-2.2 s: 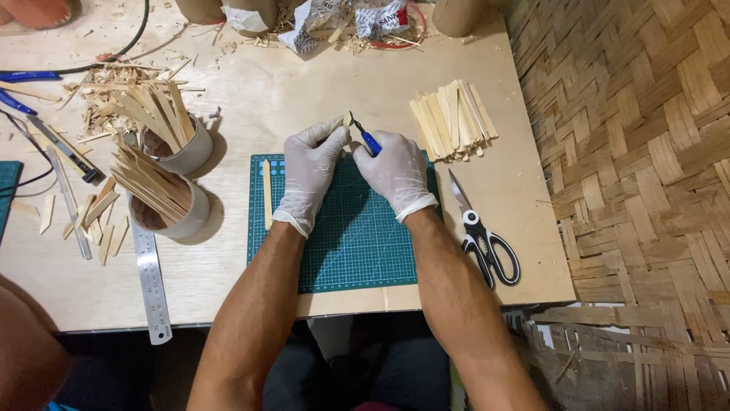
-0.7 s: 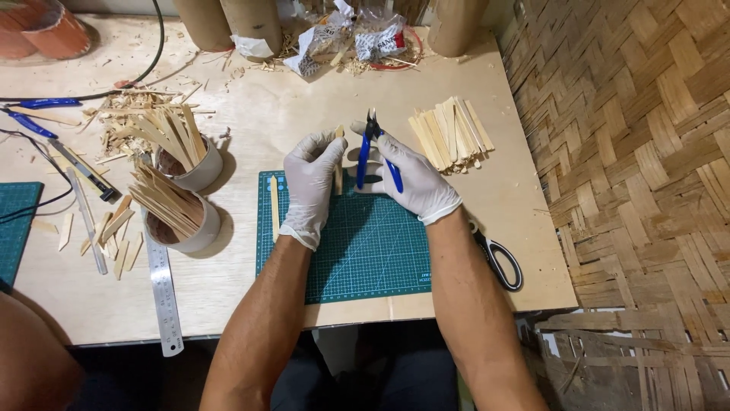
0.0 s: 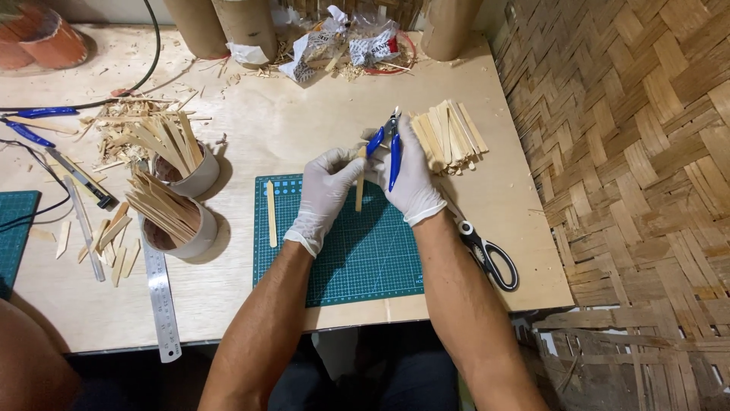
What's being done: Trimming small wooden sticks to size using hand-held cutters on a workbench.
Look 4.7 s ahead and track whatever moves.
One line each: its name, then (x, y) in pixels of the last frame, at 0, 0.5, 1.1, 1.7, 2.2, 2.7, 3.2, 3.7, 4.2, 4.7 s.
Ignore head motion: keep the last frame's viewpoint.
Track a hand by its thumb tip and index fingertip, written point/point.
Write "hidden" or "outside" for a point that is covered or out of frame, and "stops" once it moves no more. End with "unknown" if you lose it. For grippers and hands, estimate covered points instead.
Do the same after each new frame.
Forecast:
blue-handled cutters: (388, 139) (381, 143) (366, 154) (364, 155) (363, 155) (363, 156) (367, 155) (362, 152) (362, 154) (370, 148)
wooden craft stick: (360, 178) (343, 170) (344, 171) (343, 171) (342, 173) (342, 175) (349, 175) (343, 176) (346, 176) (319, 166)
left hand: (369, 158)/(366, 156) (349, 151)/(343, 131) (353, 154)/(350, 141) (350, 150)/(346, 139) (351, 151)/(346, 141) (350, 151)/(345, 141) (359, 152)/(353, 143) (353, 151)/(348, 146) (354, 153)/(351, 148) (326, 141)/(315, 131)
right hand: (405, 119)/(370, 132) (352, 145)/(371, 165) (353, 152)/(365, 172) (354, 157)/(354, 150) (356, 159)/(357, 156) (356, 161)/(357, 163) (358, 163)/(366, 169) (365, 160)/(367, 170) (355, 159)/(364, 170) (361, 148)/(369, 155)

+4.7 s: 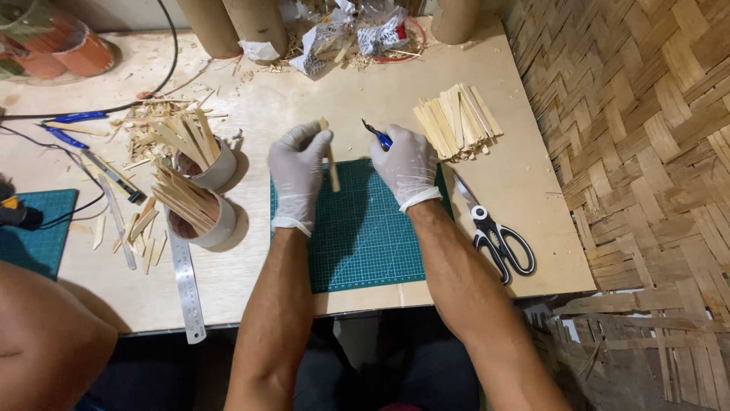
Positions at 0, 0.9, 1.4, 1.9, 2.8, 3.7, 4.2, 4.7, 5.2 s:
blue-handled cutters: (380, 136) (421, 118) (462, 117) (468, 115) (406, 127) (400, 131) (425, 119) (483, 116) (391, 135)
wooden craft stick: (330, 155) (286, 204) stops
wooden craft stick: hidden hidden hidden (437, 105) (363, 123) (365, 125) (362, 130) (365, 144) (368, 136)
wooden craft stick: hidden hidden hidden hidden (371, 118) (376, 117) (379, 116) (434, 133) hidden
left hand: (336, 130)/(325, 121) (360, 131)/(351, 126) (372, 142)/(371, 132) (373, 139)/(371, 123) (374, 130)/(371, 134) (377, 129)/(377, 136) (370, 125)/(373, 127) (362, 118)/(372, 126) (373, 134)/(372, 118)
right hand: (371, 136)/(380, 143) (427, 133)/(428, 124) (458, 138)/(466, 123) (452, 128)/(456, 117) (368, 143)/(383, 126) (367, 146)/(377, 140) (379, 129)/(396, 121) (467, 118)/(470, 115) (376, 135)/(384, 151)

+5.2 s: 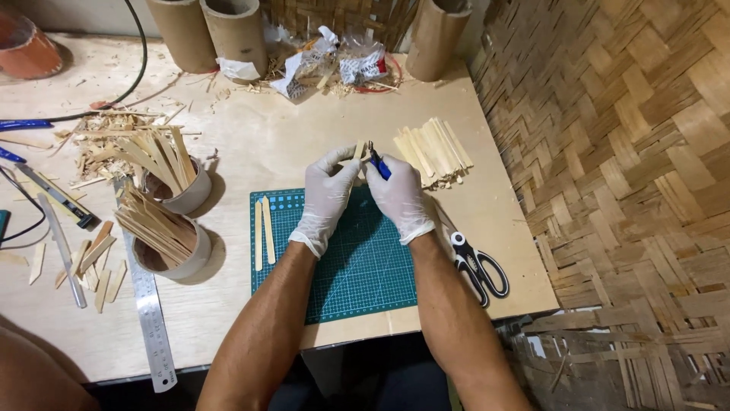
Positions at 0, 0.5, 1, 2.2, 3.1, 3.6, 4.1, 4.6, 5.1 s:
wooden craft stick: (356, 163) (356, 170) (357, 172) (360, 172) (352, 179) (356, 184) stops
left hand: (361, 162)/(360, 146) (363, 166)/(362, 147) (364, 168)/(362, 149) (368, 165)/(367, 154) (362, 160)/(358, 158) (369, 159)/(362, 153) (367, 159)/(363, 155) (369, 160)/(365, 159) (372, 160)/(368, 162)
right hand: (363, 163)/(371, 178) (366, 167)/(375, 182) (369, 168)/(376, 182) (376, 170)/(378, 178) (365, 170)/(368, 182) (368, 172)/(368, 180) (373, 175)/(371, 180) stops

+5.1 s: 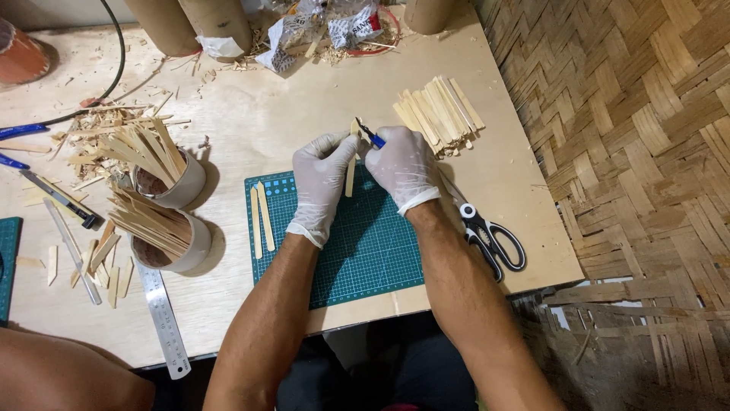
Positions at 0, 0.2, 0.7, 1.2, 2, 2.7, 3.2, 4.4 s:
wooden craft stick: (351, 159) (350, 159) (350, 161) (348, 158) (349, 158) (334, 139) (338, 140) (345, 158)
left hand: (364, 133)/(361, 135) (362, 133)/(359, 137) (360, 134)/(357, 137) (357, 133)/(354, 131) (359, 133)/(355, 129) (344, 135)/(340, 124) (345, 129)/(342, 124) (357, 131)/(351, 126)
right hand: (370, 146)/(373, 158) (370, 147)/(371, 157) (368, 145)/(363, 159) (358, 144)/(366, 162) (357, 145)/(367, 158) (357, 140)/(371, 159) (355, 140)/(368, 162) (359, 145)/(368, 162)

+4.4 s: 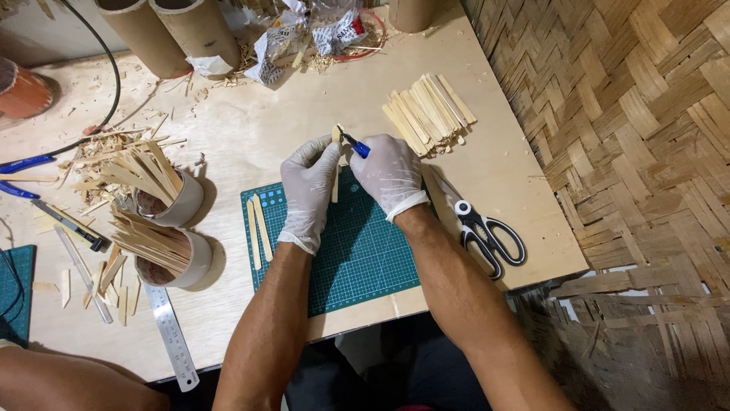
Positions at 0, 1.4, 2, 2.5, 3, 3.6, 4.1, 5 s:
blue-handled cutters: (356, 145) (357, 137) (351, 140) (411, 110) (419, 115) (427, 104) (357, 144) (368, 143)
wooden craft stick: (335, 164) (323, 166) (287, 204) (259, 234) stops
wooden craft stick: hidden hidden hidden hidden hidden (394, 99) (327, 149) (345, 161)
left hand: (343, 137)/(338, 133) (330, 146)/(313, 133) (286, 184)/(268, 177) (348, 152)/(345, 137) (344, 148)/(342, 134) (347, 143)/(343, 128) (332, 133)/(324, 122) (354, 145)/(345, 127)
right hand: (347, 150)/(358, 167) (353, 146)/(362, 138) (360, 154)/(351, 145) (412, 130)/(412, 117) (420, 134)/(416, 126) (416, 115)/(414, 106) (337, 150)/(346, 149) (352, 142)/(360, 148)

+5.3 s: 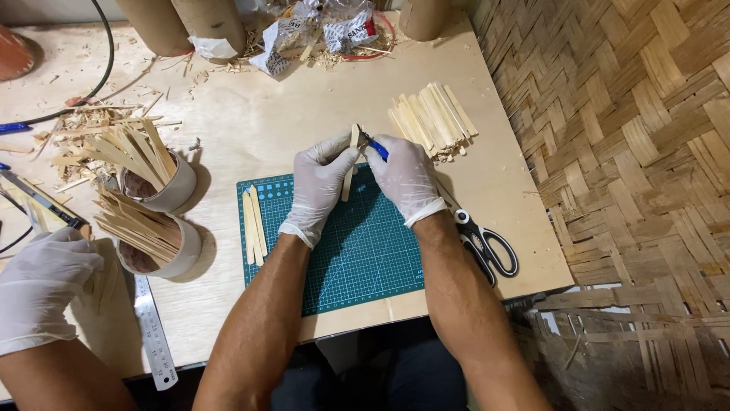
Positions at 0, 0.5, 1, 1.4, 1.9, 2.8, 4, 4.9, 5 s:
wooden craft stick: (350, 163) (352, 164) (354, 164) (347, 164) (338, 145) (342, 161) (348, 154) (347, 165) (348, 164)
left hand: (363, 149)/(354, 128) (365, 147)/(356, 128) (369, 148)/(361, 130) (360, 147)/(355, 139) (340, 132)/(349, 137) (350, 142)/(344, 127) (352, 144)/(350, 131) stops
right hand: (363, 145)/(367, 146) (364, 146)/(370, 151) (366, 150)/(375, 160) (361, 146)/(368, 161) (357, 142)/(368, 159) (353, 143)/(365, 162) stops

